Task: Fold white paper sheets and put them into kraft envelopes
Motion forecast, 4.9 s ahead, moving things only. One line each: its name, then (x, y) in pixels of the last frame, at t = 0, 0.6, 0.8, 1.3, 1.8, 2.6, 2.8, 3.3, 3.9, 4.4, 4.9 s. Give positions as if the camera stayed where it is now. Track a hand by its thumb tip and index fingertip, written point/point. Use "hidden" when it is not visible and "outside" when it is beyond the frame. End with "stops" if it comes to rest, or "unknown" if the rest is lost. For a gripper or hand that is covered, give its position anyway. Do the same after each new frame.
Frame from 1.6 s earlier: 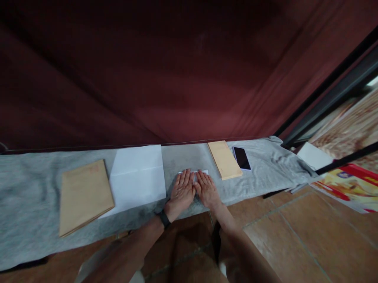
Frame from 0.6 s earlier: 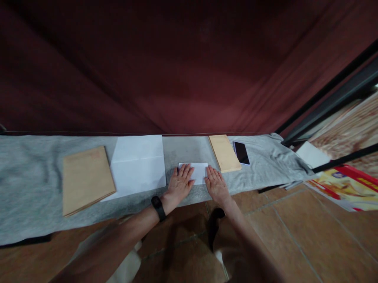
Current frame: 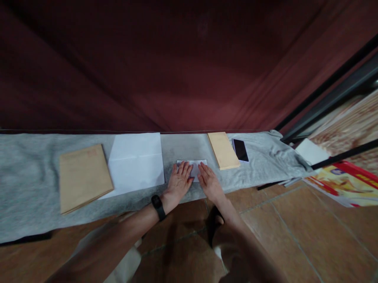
left hand: (191, 178)/(192, 167) (187, 178)/(185, 166) (184, 178)/(183, 166) (196, 196)/(193, 177) (188, 185)/(185, 172) (193, 179)/(196, 168) (191, 178)/(193, 166) (192, 179)/(189, 164) (192, 179)/(188, 164) (192, 178)/(188, 165) (186, 163)/(179, 146)
right hand: (200, 176)/(198, 166) (201, 177)/(202, 167) (204, 177)/(204, 167) (205, 177)/(205, 167) (205, 178)/(205, 167) (193, 172)/(192, 163) (194, 173)/(195, 163) (199, 174)/(203, 163) (206, 171)/(207, 165) (205, 169)/(206, 171) (206, 163)/(207, 166)

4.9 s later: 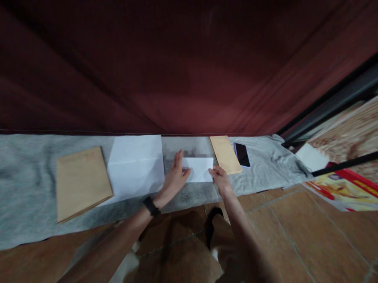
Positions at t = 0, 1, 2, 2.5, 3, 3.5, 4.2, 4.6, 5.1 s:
folded white paper sheet: (198, 170) (195, 179) (194, 176) (194, 178) (194, 178) (194, 178) (193, 179) (195, 176) (196, 175)
left hand: (188, 169)/(181, 151) (179, 184)/(191, 181) (193, 183)/(197, 171) (191, 183)/(189, 170) (188, 183)/(182, 170) (183, 176)/(184, 166) (183, 169)/(183, 170) (186, 166)/(183, 167) (189, 169)/(185, 169)
right hand: (209, 169)/(209, 172) (214, 180)/(203, 179) (192, 180)/(193, 168) (198, 182)/(202, 170) (204, 183)/(209, 171) (206, 183)/(210, 171) (206, 182)/(209, 171) (215, 183)/(210, 169) (211, 185)/(204, 172)

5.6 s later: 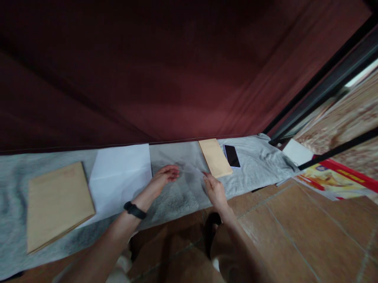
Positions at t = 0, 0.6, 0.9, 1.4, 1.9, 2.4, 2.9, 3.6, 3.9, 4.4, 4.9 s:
folded white paper sheet: (190, 171) (188, 177) (184, 182) (190, 182) (183, 178) (184, 183) (190, 178) (185, 181) (186, 181) (193, 170) (182, 179)
left hand: (177, 172)/(178, 169) (182, 177)/(179, 178) (179, 174)/(179, 173) (183, 186)/(181, 187) (174, 173)/(171, 171) (172, 180)/(174, 174) (181, 179)/(181, 169) (181, 188)/(176, 174) (181, 188)/(176, 174) (185, 172)/(184, 162) (178, 176)/(177, 170)
right hand: (205, 179)/(200, 176) (195, 181)/(194, 184) (192, 184)/(192, 186) (197, 176)/(196, 174) (195, 177)/(197, 177) (200, 175)/(198, 171) (180, 187)/(179, 174) (196, 182)/(198, 172) (200, 179)/(201, 177) (195, 175)/(193, 175) (187, 179)/(183, 172)

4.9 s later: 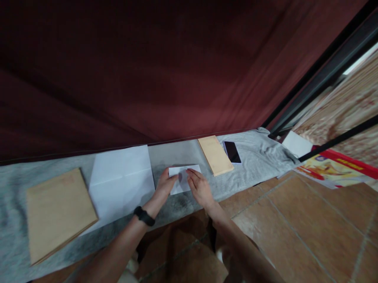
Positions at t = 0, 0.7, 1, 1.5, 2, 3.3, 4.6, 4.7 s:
folded white paper sheet: (184, 178) (184, 178) (184, 180) (184, 182) (181, 177) (179, 185) (180, 186) (182, 184)
kraft envelope: (60, 213) (60, 213) (60, 213) (60, 213) (60, 213) (56, 213) (16, 221) (29, 222)
left hand: (179, 176)/(178, 170) (184, 183)/(178, 171) (176, 181)/(174, 169) (175, 178)/(175, 173) (176, 169)/(174, 171) (65, 238)/(60, 227) (33, 252)/(29, 258) (62, 233)/(59, 236)
right hand: (189, 179)/(184, 172) (186, 185)/(188, 172) (193, 184)/(195, 171) (194, 184)/(195, 173) (184, 195)/(180, 177) (188, 188)/(189, 183) (189, 188)/(188, 183) (192, 186)/(194, 170)

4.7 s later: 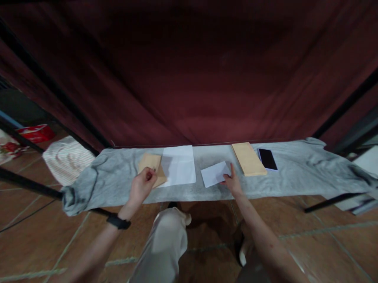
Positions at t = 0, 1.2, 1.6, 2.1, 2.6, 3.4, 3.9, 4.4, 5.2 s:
folded white paper sheet: (216, 174) (218, 158) hidden hidden hidden (227, 155) (243, 153) (246, 155) (241, 163)
kraft envelope: (149, 165) (200, 170) (201, 167) (203, 168) stops
left hand: (157, 175)/(155, 177) (207, 184)/(211, 160) (209, 180)/(212, 157) (213, 181)/(215, 158) (210, 183)/(213, 159) (211, 181)/(213, 159) (213, 180)/(216, 159) (213, 177)/(214, 156) (211, 177)/(215, 157)
right hand: (224, 175)/(226, 165) (221, 167)/(220, 168) (220, 165)/(220, 169) (220, 168)/(219, 169) (221, 169)/(221, 170) (233, 160)/(231, 161) (249, 158)/(260, 150) (254, 161)/(255, 159) (251, 168)/(249, 166)

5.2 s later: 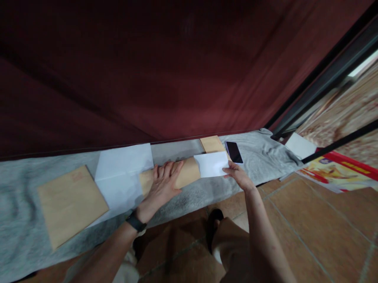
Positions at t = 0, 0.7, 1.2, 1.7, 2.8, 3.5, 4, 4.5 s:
kraft envelope: (169, 177) (170, 178) (172, 179) (172, 177) (175, 177) (174, 176) (174, 175) (177, 170)
left hand: (179, 187)/(182, 162) (178, 188)/(182, 163) (178, 188)/(182, 164) (179, 189)/(183, 164) (181, 190)/(184, 163) (178, 188)/(184, 164) (178, 187)/(184, 164) (178, 180)/(195, 170)

